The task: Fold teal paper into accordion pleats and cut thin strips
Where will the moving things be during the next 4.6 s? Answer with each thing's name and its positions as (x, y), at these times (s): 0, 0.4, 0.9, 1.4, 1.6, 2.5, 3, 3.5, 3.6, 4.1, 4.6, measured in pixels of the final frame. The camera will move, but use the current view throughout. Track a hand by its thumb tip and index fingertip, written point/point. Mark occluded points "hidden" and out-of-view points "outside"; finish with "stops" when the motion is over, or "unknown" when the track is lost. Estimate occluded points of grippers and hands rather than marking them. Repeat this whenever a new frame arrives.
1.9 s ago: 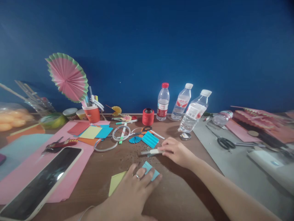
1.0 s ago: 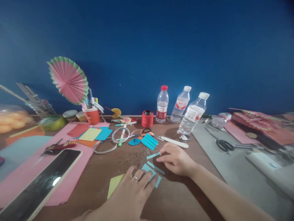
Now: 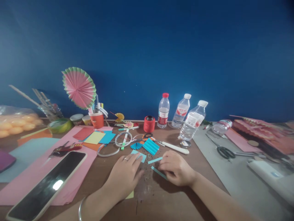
thin white tape roll: (108, 149) (108, 149) (117, 147) (127, 145) (142, 137) (147, 128) (143, 126) (145, 127) (145, 127) (145, 131) (158, 148)
left hand: (142, 170)/(144, 158) (131, 164)/(134, 168) unknown
right hand: (165, 170)/(161, 172) (166, 161)/(160, 161) (166, 160)/(160, 160) (160, 159)/(154, 151) (151, 144)/(146, 143) (152, 132)/(149, 138) (156, 134)/(148, 142) (157, 131)/(153, 126) (155, 133)/(150, 129) (156, 132)/(152, 131) (171, 118)/(169, 121)

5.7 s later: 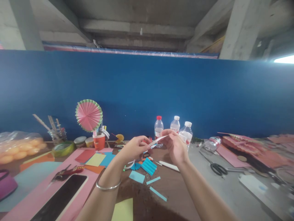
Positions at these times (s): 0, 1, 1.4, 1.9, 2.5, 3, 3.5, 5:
thin white tape roll: (149, 149) hidden hidden (123, 161) (124, 160) (127, 162) (118, 166) hidden
piece of white tape: hidden hidden hidden hidden (156, 144) (164, 135) (156, 129) hidden
left hand: (152, 146)/(153, 145) (149, 147)/(151, 144) (150, 143)/(151, 143) (150, 144)/(151, 143) (152, 145)/(150, 142) (132, 140)/(134, 137) (135, 148)/(131, 152) (144, 159)/(143, 164)
right hand: (170, 134)/(163, 134) (153, 147)/(151, 147) (154, 144)/(152, 144) (156, 146)/(153, 146) (157, 144)/(157, 147) (163, 140)/(159, 132) (175, 131)/(156, 126) (150, 157)/(148, 156)

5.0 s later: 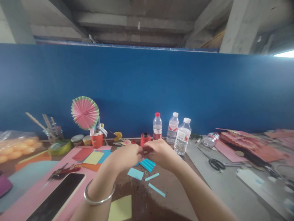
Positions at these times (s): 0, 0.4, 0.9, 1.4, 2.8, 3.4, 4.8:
thin light blue paper strip: (152, 177) (152, 177) (158, 174) (159, 174) (147, 168) (147, 170) (143, 174)
piece of white tape: hidden (148, 146) (155, 134) (155, 134) (150, 178) (147, 172) (148, 184)
left hand: (141, 157)/(141, 162) (139, 144)/(141, 148) (155, 175)/(155, 174) (155, 174)/(156, 174) (147, 164)/(147, 165) (147, 164)/(146, 165) (142, 174)/(143, 176)
right hand: (148, 154)/(145, 153) (154, 146)/(153, 150) (161, 138)/(160, 139) (160, 138)/(159, 139) (148, 169)/(149, 174) (148, 175)/(147, 174) (145, 177)/(145, 183)

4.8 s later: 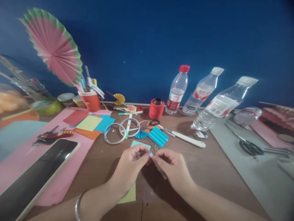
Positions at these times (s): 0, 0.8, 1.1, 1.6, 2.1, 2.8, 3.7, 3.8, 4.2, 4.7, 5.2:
left hand: (150, 155)/(151, 156) (152, 156)/(153, 157) (152, 156)/(152, 157) (152, 156)/(153, 157) (151, 156)/(153, 157) (152, 156)/(153, 157) (146, 150)/(146, 154) (146, 150)/(146, 153) (146, 150)/(144, 153) (150, 154)/(141, 152) (150, 153)/(139, 153)

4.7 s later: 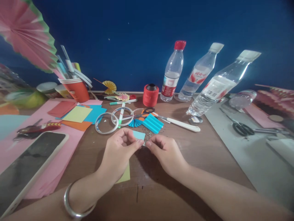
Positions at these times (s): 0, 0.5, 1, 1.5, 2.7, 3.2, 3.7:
thin light blue paper strip: (143, 144) (143, 144) (143, 145) (142, 142) (143, 142) (138, 139) (138, 140)

